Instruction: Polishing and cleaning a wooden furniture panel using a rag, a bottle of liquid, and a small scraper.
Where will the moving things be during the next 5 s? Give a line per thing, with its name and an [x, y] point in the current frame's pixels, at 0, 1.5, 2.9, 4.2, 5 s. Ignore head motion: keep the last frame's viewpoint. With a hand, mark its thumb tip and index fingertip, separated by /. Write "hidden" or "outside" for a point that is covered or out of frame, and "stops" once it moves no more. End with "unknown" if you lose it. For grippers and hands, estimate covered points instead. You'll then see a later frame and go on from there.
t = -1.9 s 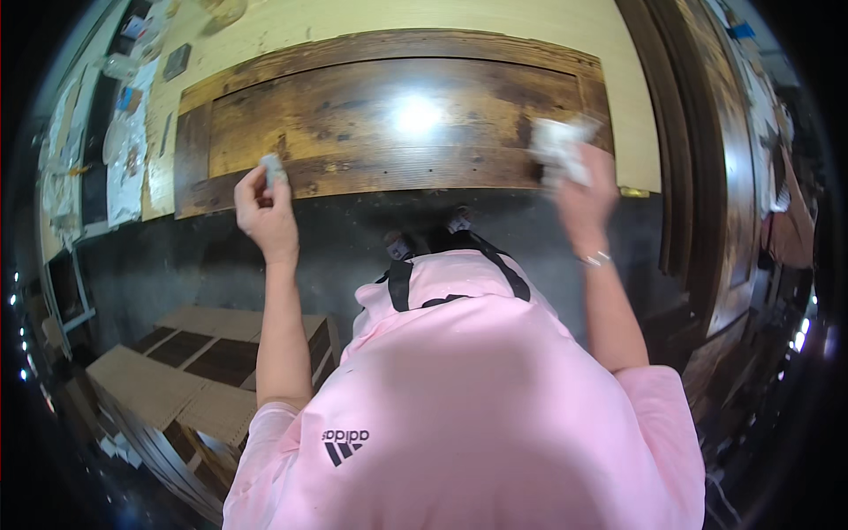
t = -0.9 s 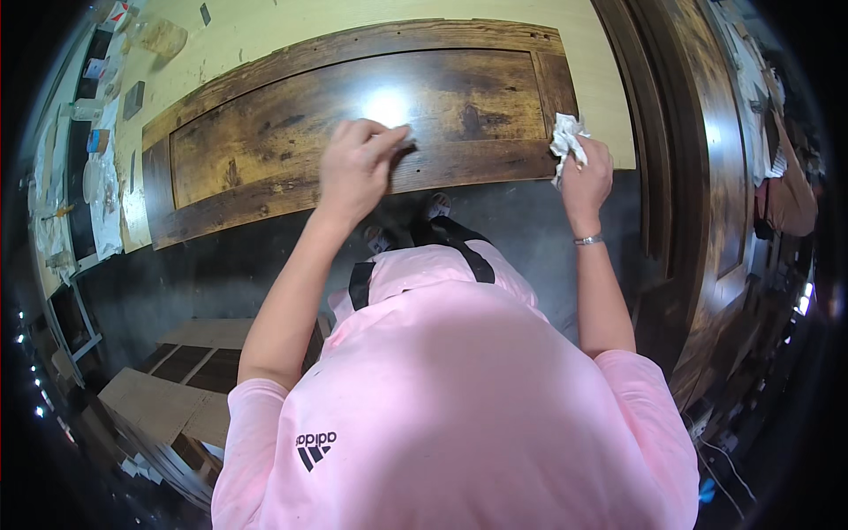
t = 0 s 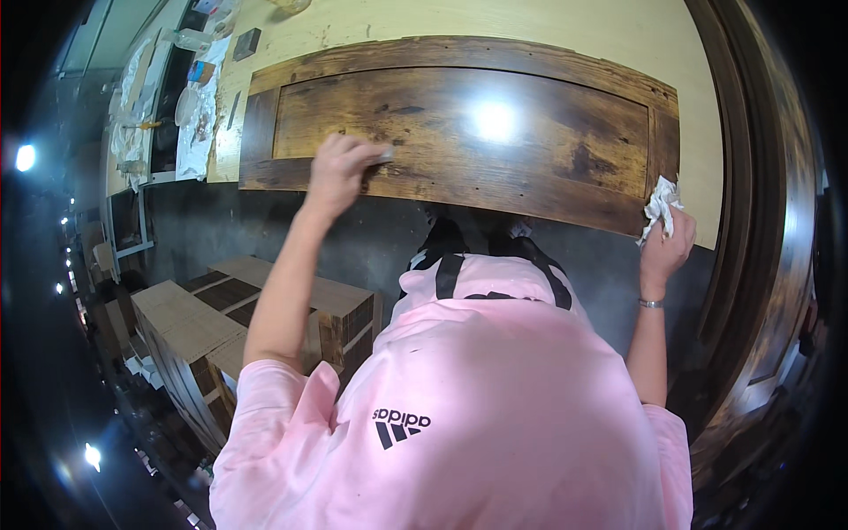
dark wooden door panel: [470, 129] [456, 125] [393, 114] stops
white rag: [661, 207] [687, 206] [405, 116] [492, 169] [620, 203]
small gray scraper block: [383, 155] [233, 182] [211, 146] stops
left hand: [363, 159]/[378, 149] [243, 185]/[233, 180] [429, 154]/[415, 129] [483, 146]/[462, 106] [426, 141]/[425, 130]
right hand: [661, 221]/[668, 205] [686, 217]/[698, 207] [415, 125]/[404, 102] [498, 162]/[491, 113] [617, 219]/[615, 179]

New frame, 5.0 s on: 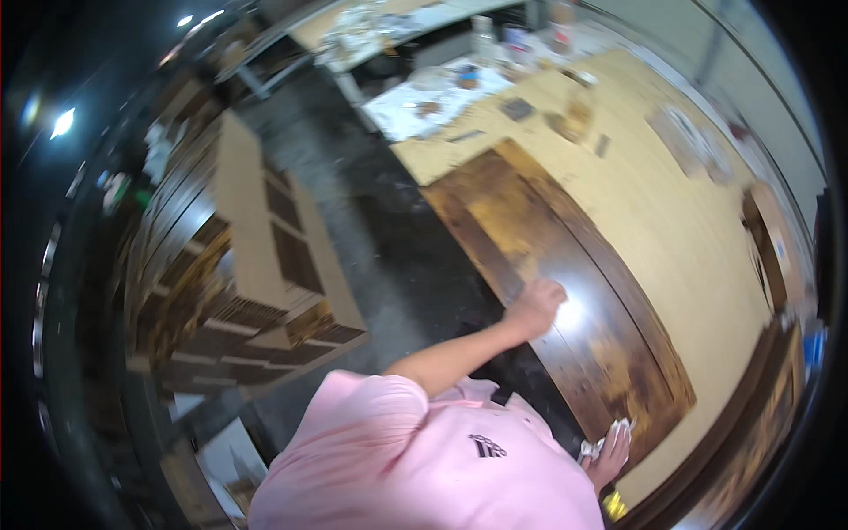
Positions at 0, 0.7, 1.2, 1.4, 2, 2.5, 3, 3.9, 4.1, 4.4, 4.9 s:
dark wooden door panel: [567, 298] [567, 298] [559, 304] [559, 304] [599, 279] [607, 279] [604, 277] [632, 319] [642, 333] [633, 347] [639, 360]
white rag: [604, 443] [597, 383] [556, 250] [510, 179] [497, 121] [546, 238] [527, 225] [722, 422] [709, 417] [611, 231] [717, 415]
left hand: [555, 308]/[561, 302] [589, 377]/[599, 363] [547, 245]/[551, 226] [493, 170]/[490, 159] [484, 118]/[488, 112] [531, 230]/[536, 210] [511, 227]/[516, 206] [701, 429]/[722, 433] [677, 431]/[698, 440] [603, 250]/[613, 238] [698, 447]/[716, 444]
right hand: [593, 450]/[616, 427] [639, 379]/[637, 363] [652, 447]/[663, 455] [655, 445]/[665, 453] [718, 452]/[711, 445] [731, 460]/[732, 453] [728, 468]/[731, 461] [702, 463]/[702, 449] [709, 474]/[704, 450] [697, 471]/[686, 452] [690, 488]/[682, 468]

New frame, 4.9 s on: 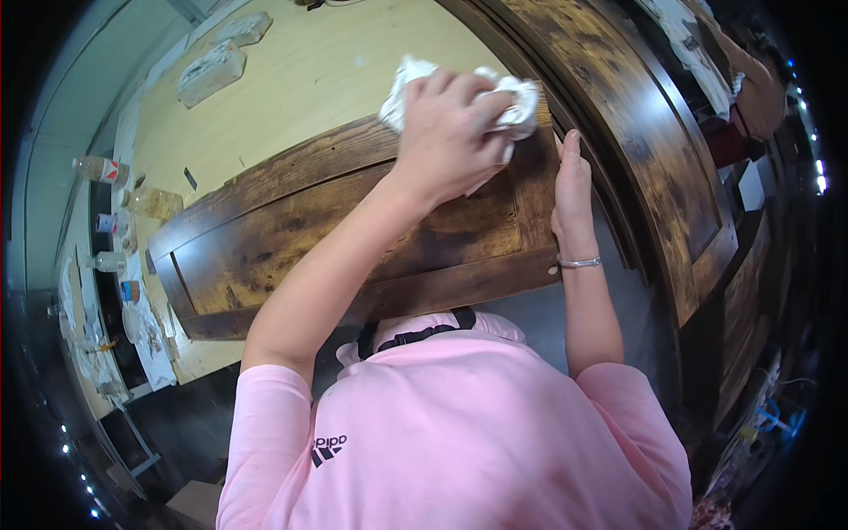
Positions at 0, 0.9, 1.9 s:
dark wooden door panel: [358, 223] [379, 209] [352, 203]
white rag: [464, 99] [399, 235] [425, 223]
left hand: [506, 131]/[511, 100] [388, 279]/[410, 271] [443, 258]/[467, 227]
right hand: [577, 130]/[546, 136] [579, 141]/[539, 153] [540, 96]/[525, 92]

